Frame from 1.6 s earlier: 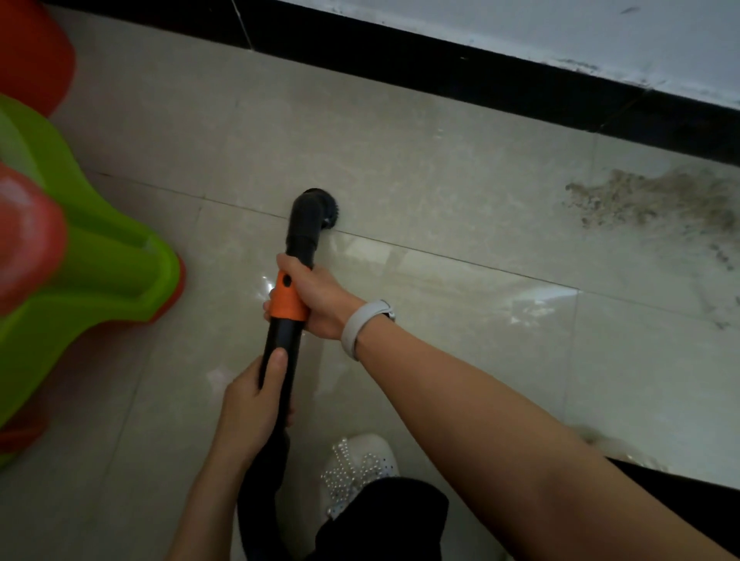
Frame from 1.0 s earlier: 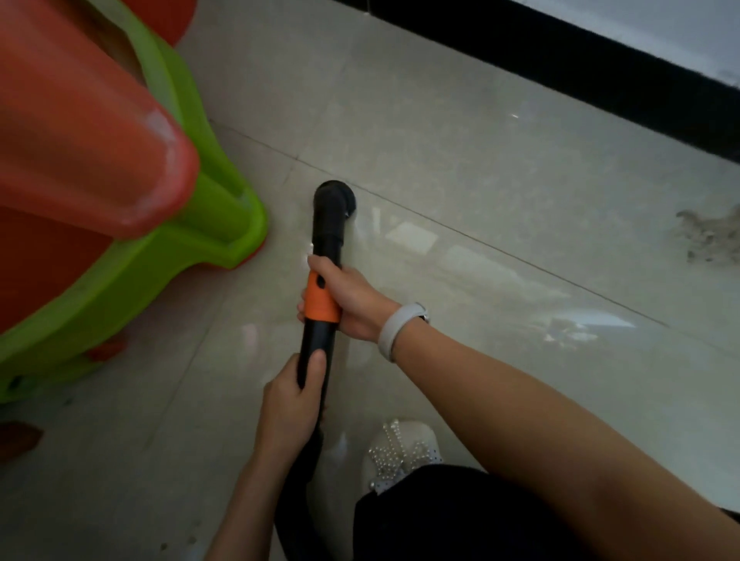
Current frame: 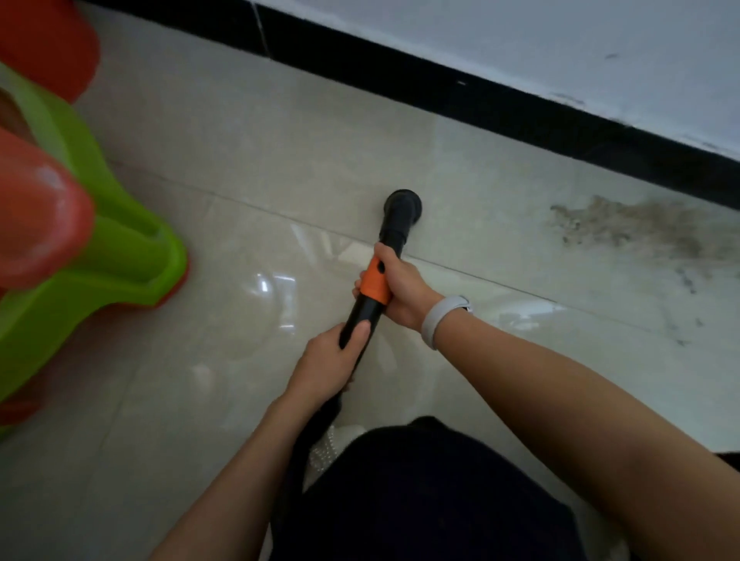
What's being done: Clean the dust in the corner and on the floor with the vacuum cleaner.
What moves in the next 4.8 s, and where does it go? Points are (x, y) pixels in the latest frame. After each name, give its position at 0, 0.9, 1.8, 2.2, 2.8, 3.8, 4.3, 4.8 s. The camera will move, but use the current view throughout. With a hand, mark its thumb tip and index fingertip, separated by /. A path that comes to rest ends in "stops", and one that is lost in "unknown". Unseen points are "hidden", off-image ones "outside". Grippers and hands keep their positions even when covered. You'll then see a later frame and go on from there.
black and orange vacuum wand with hose: (376, 283) (564, 279) (569, 270) (585, 262) (603, 254) (628, 233) (639, 226) (633, 229)
left hand: (364, 321)/(358, 350) (556, 301)/(530, 329) (558, 302)/(543, 341) (566, 326)/(545, 353) (576, 310)/(562, 343) (605, 288)/(579, 317) (611, 285)/(595, 314) (603, 287)/(590, 311)
right hand: (368, 249)/(371, 266) (559, 246)/(556, 262) (553, 255)/(550, 271) (567, 249)/(565, 264) (583, 242)/(581, 260) (605, 219)/(596, 241) (614, 218)/(609, 237) (618, 221)/(610, 237)

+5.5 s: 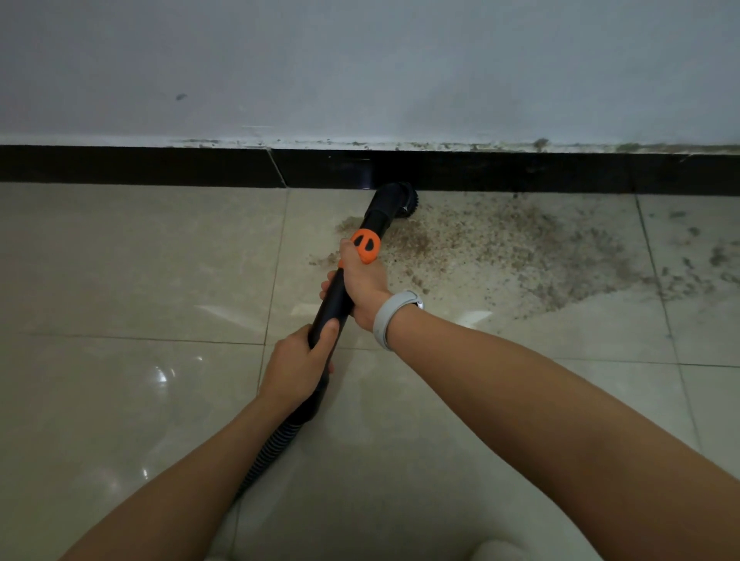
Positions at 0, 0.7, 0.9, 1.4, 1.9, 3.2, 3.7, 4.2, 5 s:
black and orange vacuum wand with hose: (362, 250) (437, 248) (455, 245) (504, 240) (472, 233) (283, 264) (317, 267) (327, 250) (373, 268)
left hand: (331, 318)/(330, 348) (400, 308)/(391, 336) (417, 306)/(407, 335) (462, 295)/(445, 323) (423, 289)/(400, 315) (248, 320)/(249, 378) (280, 324)/(278, 378) (291, 305)/(288, 359) (334, 320)/(317, 369)
right hand: (339, 245)/(338, 264) (416, 239)/(410, 256) (433, 238)/(427, 254) (481, 229)/(473, 248) (447, 221)/(437, 239) (257, 259)/(255, 281) (292, 261)/(289, 284) (299, 244)/(295, 267) (345, 260)/(336, 281)

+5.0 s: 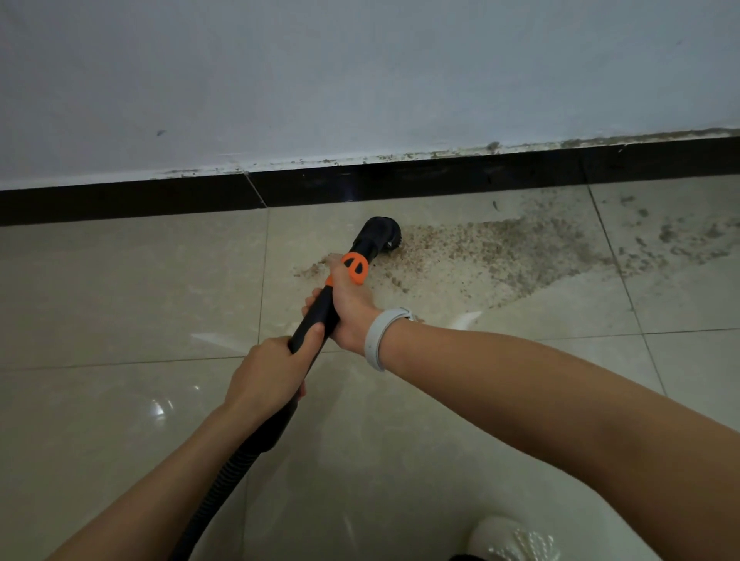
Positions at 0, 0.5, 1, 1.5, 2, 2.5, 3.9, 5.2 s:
black and orange vacuum wand with hose: (350, 271) (369, 257) (369, 283) (387, 252) (415, 237) (448, 235) (561, 211) (387, 243)
left hand: (318, 321)/(307, 369) (336, 304)/(326, 356) (331, 331)/(319, 379) (354, 297)/(344, 348) (386, 278)/(370, 330) (417, 274)/(396, 319) (525, 247)/(495, 274) (348, 287)/(335, 321)
right hand: (324, 267)/(318, 286) (345, 251)/(339, 269) (345, 278)/(338, 296) (363, 246)/(356, 266) (391, 230)/(385, 251) (423, 228)/(416, 247) (538, 200)/(525, 218) (365, 237)/(358, 255)

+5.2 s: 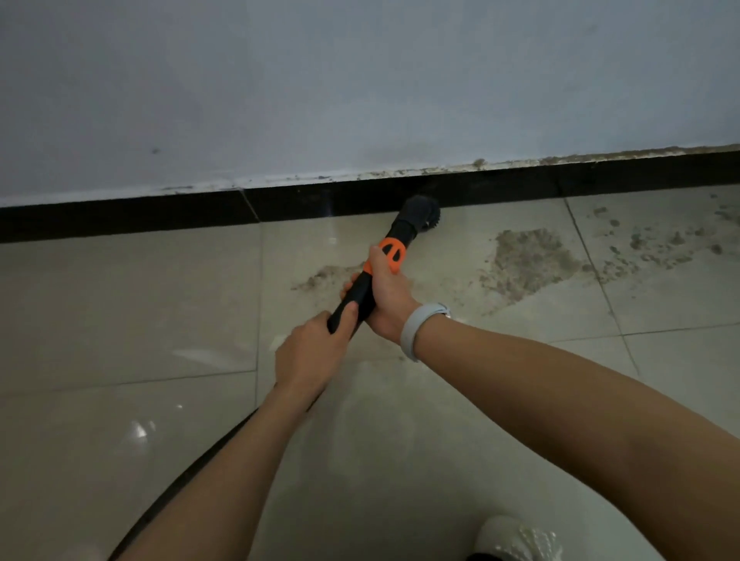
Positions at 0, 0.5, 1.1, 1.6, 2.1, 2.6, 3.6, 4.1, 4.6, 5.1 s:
black and orange vacuum wand with hose: (386, 257) (218, 357) (205, 400) (237, 350) (237, 443) (189, 490) (257, 421) (193, 506) (253, 402) (256, 317)
left hand: (351, 300)/(337, 333) (176, 405)/(175, 455) (160, 445)/(143, 494) (204, 399)/(181, 423) (188, 500)/(160, 519) (140, 554)/outside (212, 475)/(181, 498) (153, 559)/outside (212, 458)/(184, 477) (224, 384)/(202, 404)
right hand: (364, 251)/(358, 269) (204, 329)/(212, 343) (198, 373)/(203, 388) (228, 329)/(234, 344) (233, 413)/(229, 432) (188, 451)/(181, 476) (258, 389)/(254, 407) (190, 466)/(184, 486) (250, 372)/(252, 390) (243, 292)/(255, 309)

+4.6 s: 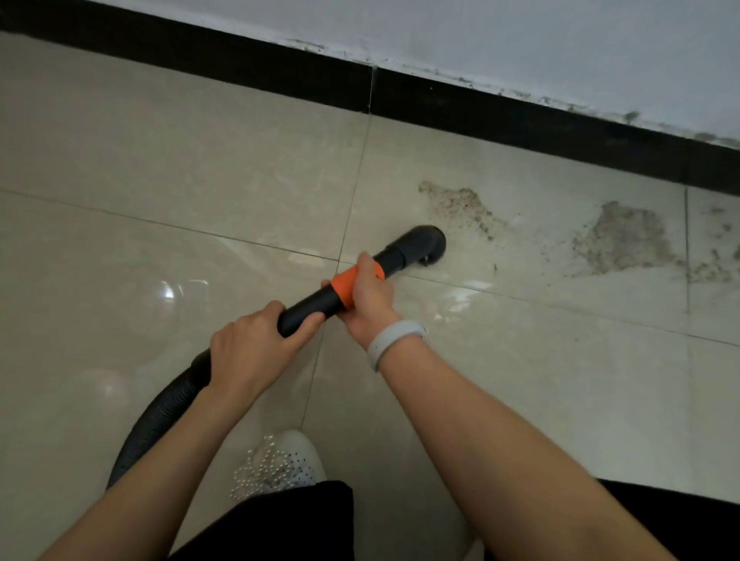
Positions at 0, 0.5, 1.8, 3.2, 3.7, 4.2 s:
black and orange vacuum wand with hose: (354, 283) (370, 205) (403, 214) (440, 285) (464, 260) (499, 314)
left hand: (319, 318)/(281, 328) (335, 258)/(304, 271) (366, 266)/(336, 272) (384, 324)/(356, 311) (419, 307)/(386, 299) (443, 350)/(411, 328)
right hand: (352, 256)/(351, 273) (360, 178)/(361, 200) (398, 191)/(398, 209) (444, 258)/(438, 274) (465, 234)/(459, 252) (504, 288)/(493, 303)

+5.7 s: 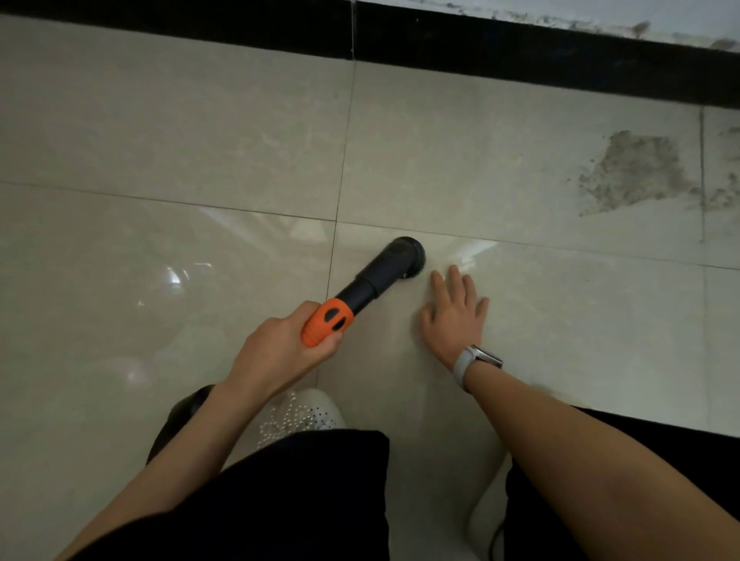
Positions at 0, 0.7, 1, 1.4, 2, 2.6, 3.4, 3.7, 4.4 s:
black and orange vacuum wand with hose: (328, 322) (364, 283) (447, 268) (536, 323) (461, 169) (523, 240) (539, 223) (539, 182) (571, 184)
left hand: (339, 332)/(325, 314) (376, 290)/(358, 275) (458, 282)/(435, 257) (522, 341)/(498, 319) (452, 193)/(425, 197) (501, 260)/(471, 259) (495, 256)/(460, 256) (498, 223)/(460, 233) (536, 223)/(495, 233)
right hand: (430, 305)/(436, 270) (413, 232)/(415, 234) (479, 230)/(474, 238) (583, 297)/(573, 312) (472, 138)/(471, 147) (560, 215)/(535, 234) (549, 191)/(543, 210) (532, 158)/(528, 175) (563, 161)/(557, 178)

